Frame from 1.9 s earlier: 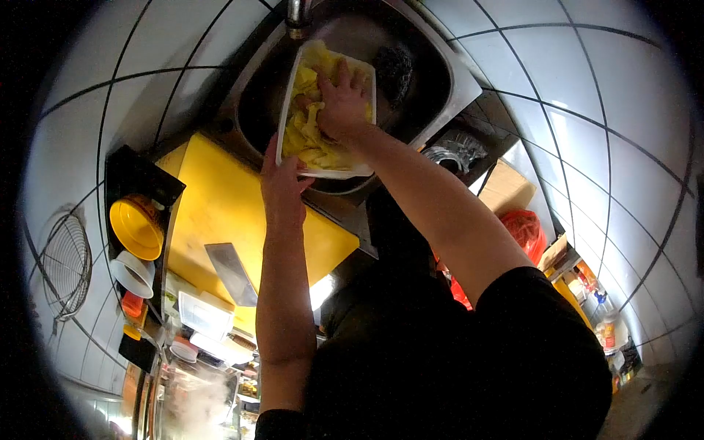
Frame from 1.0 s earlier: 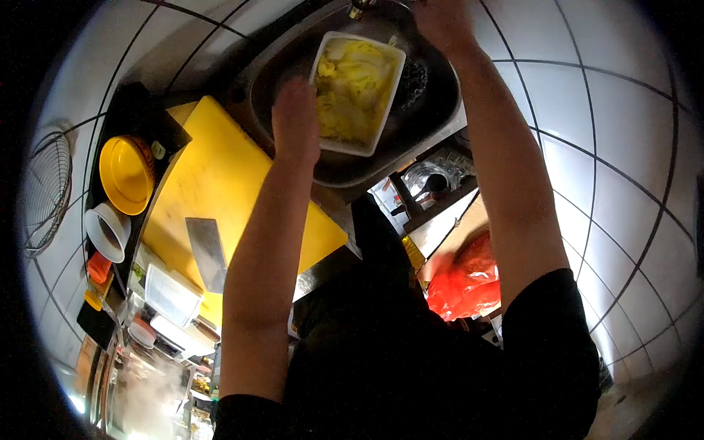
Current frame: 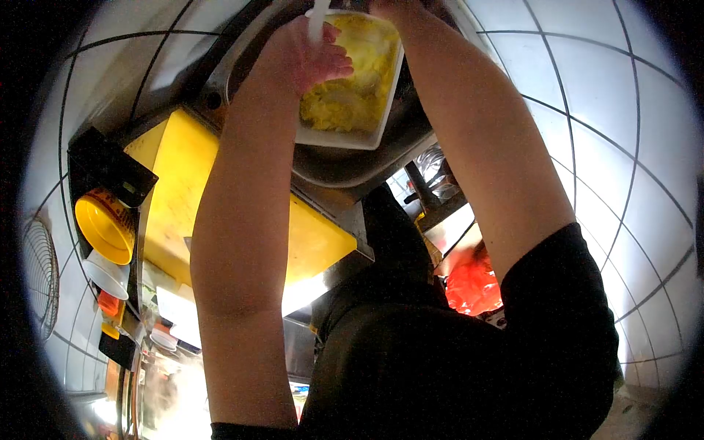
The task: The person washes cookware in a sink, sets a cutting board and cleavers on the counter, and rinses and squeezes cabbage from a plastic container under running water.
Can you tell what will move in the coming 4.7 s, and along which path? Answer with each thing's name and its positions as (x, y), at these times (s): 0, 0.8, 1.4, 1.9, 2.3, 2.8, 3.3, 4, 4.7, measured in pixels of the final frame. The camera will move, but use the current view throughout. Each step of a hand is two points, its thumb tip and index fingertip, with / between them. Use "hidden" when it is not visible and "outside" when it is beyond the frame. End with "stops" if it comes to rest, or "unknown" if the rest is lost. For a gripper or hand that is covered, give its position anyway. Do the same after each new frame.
handful of cabbage leaves: hidden hidden hidden hidden hidden hidden (374, 72) (367, 98) (374, 99)
left hand: (321, 18)/(337, 32) (300, 49)/(312, 46) (284, 242)/(261, 221) (252, 310)/(223, 304) (249, 308)/(222, 298) (246, 309)/(218, 300) (321, 197)/(296, 165) (372, 90)/(360, 75) (385, 112)/(379, 101)
right hand: (374, 3)/(384, 3) (312, 42)/(305, 46) (340, 93)/(328, 46) (352, 94)/(336, 72) (328, 123)/(304, 106) (319, 120)/(305, 107) (351, 91)/(359, 65) (382, 89)/(356, 97) (379, 56)/(349, 65)

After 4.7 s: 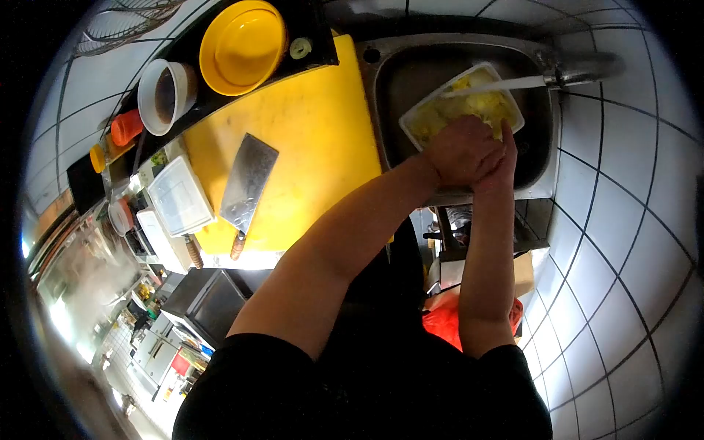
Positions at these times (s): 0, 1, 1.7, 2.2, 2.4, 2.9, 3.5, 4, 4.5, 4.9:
handful of cabbage leaves: (484, 146) (485, 147) (300, 153) (294, 138) stops
handful of cabbage leaves: hidden hidden hidden hidden hidden (462, 123) (490, 137) (466, 136) (453, 127) (489, 129)
chrome faucet handle: (553, 60) (553, 60) (553, 60) (553, 60) (553, 60) (553, 60) (553, 60) (553, 60) (555, 75) (556, 67)
left hand: (498, 159)/(495, 150) (495, 152)/(484, 149) (334, 137)/(334, 134) (432, 165)/(440, 134) (444, 143)/(454, 118) (454, 130)/(455, 113) (500, 153)/(490, 116) (464, 119)/(455, 106) (467, 130)/(461, 114) (491, 130)/(485, 112)
right hand: (506, 123)/(483, 114) (494, 129)/(479, 117) (438, 118)/(442, 105) (484, 124)/(495, 102) (463, 150)/(469, 112) (468, 132)/(472, 111) (495, 141)/(501, 124) (505, 136)/(498, 121) (588, 107)/(576, 88) (526, 128)/(502, 101)

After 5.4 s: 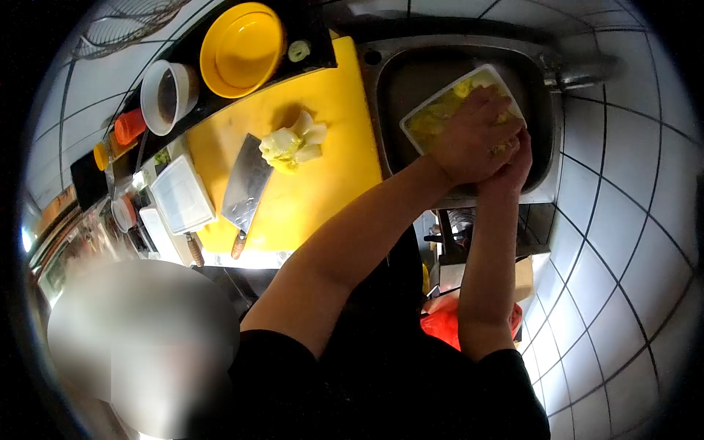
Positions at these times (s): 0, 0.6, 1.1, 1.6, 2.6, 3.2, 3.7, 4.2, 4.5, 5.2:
handful of cabbage leaves: (500, 134) (493, 135) (489, 135) (427, 136) (277, 133) stops
handful of cabbage leaves: hidden hidden hidden hidden hidden (473, 138) (479, 139) (490, 135) (486, 133) (494, 124)
left hand: (515, 151)/(521, 121) (506, 146)/(507, 128) (502, 146)/(501, 130) (436, 139)/(436, 119) (353, 192)/(327, 144) (450, 133)/(450, 125) (489, 137)/(481, 115) (501, 141)/(492, 130) (501, 134)/(493, 110) (490, 146)/(491, 124)
right hand: (524, 126)/(502, 107) (509, 120)/(490, 108) (507, 120)/(490, 108) (454, 119)/(426, 112) (438, 144)/(441, 116) (470, 149)/(488, 122) (524, 135)/(494, 119) (508, 127)/(487, 111) (505, 129)/(484, 114) (512, 122)/(491, 107)

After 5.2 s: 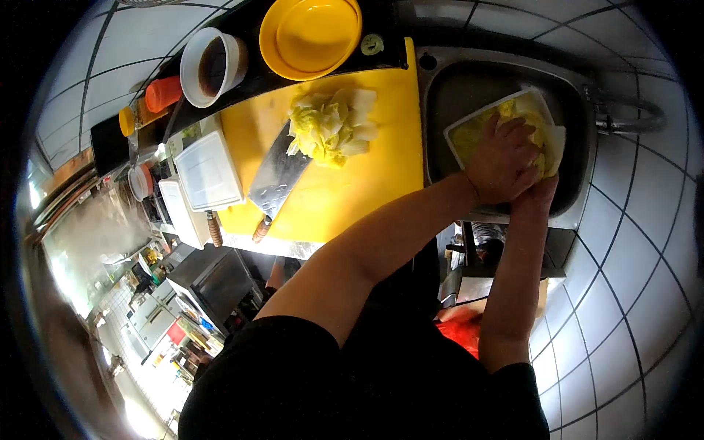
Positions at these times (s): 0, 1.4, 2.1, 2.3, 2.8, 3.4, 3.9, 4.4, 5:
white rectangular plastic container: (500, 131) (500, 131) (500, 131) (500, 131) (500, 131) (517, 143) (509, 135) (518, 133) (528, 135)
handful of cabbage leaves: (537, 148) (534, 171) (312, 150) (302, 142) (304, 149) stops
left hand: (534, 171)/(536, 149) (542, 181)/(553, 161) (309, 151)/(295, 120) (303, 148)/(280, 119) (466, 168)/(449, 143) (482, 161)/(481, 159) (471, 156)/(466, 144) (482, 158)/(466, 130) (496, 157)/(477, 135)
right hand: (554, 150)/(536, 131) (537, 151)/(522, 140) (380, 148)/(381, 118) (366, 158)/(362, 143) (530, 133)/(551, 133) (519, 120)/(538, 108) (524, 110)/(544, 105) (527, 110)/(542, 106) (526, 107)/(548, 109)

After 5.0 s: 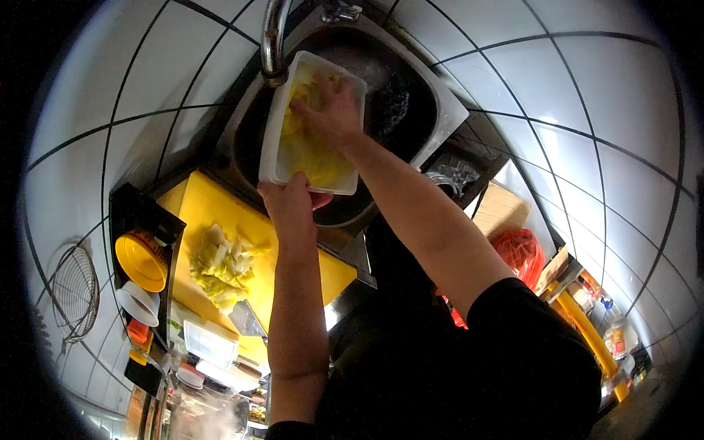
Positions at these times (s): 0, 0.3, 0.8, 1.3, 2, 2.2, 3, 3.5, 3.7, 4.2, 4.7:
white rectangular plastic container: (313, 124) (314, 123) (311, 119) (313, 116) (319, 110) (320, 106) (312, 125) (307, 123) (311, 129) stops
chrome faucet handle: (341, 12) (341, 12) (341, 12) (341, 12) (341, 12) (341, 12) (349, 13) (349, 18) (335, 41) hidden hidden
left hand: (304, 177)/(286, 174) (306, 173)/(289, 173) (314, 164)/(279, 162) (317, 161)/(277, 158) (331, 157)/(270, 146) (336, 157)/(270, 143) (326, 186)/(313, 170) (326, 184)/(322, 178) (344, 203)/(331, 194) (306, 313)/(296, 301) (288, 359)/(277, 348)
right hand: (293, 106)/(321, 74) (294, 109)/(321, 75) (308, 93)/(327, 66) (310, 93)/(327, 66) unknown

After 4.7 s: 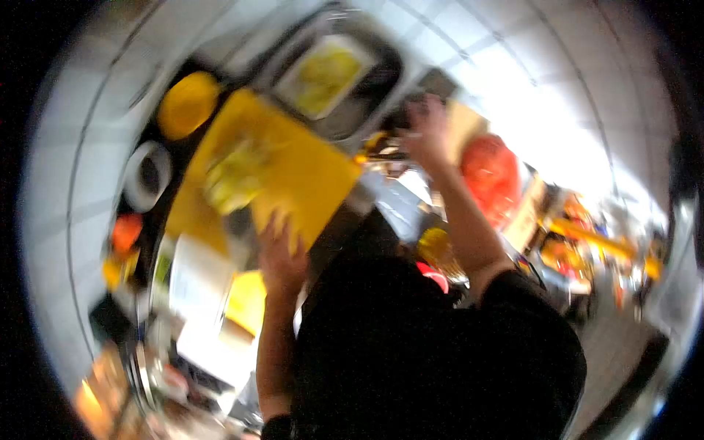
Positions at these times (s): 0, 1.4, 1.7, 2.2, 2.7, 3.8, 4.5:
translucent white plastic lid: (201, 282) (183, 343) (207, 390) (186, 351) (203, 365) (211, 355) (211, 355)
left hand: (298, 236)/(288, 216) (209, 368)/(195, 366) (204, 391)/(196, 391) (209, 371)/(194, 366) (200, 360)/(191, 361) (239, 326)/(217, 320) (254, 294)/(240, 283)
right hand: (403, 133)/(412, 107) (339, 207)/(331, 182) (336, 213)/(329, 188) (322, 216)/(312, 191) (345, 212)/(341, 189) (331, 229)/(337, 222) (450, 159)/(455, 140)

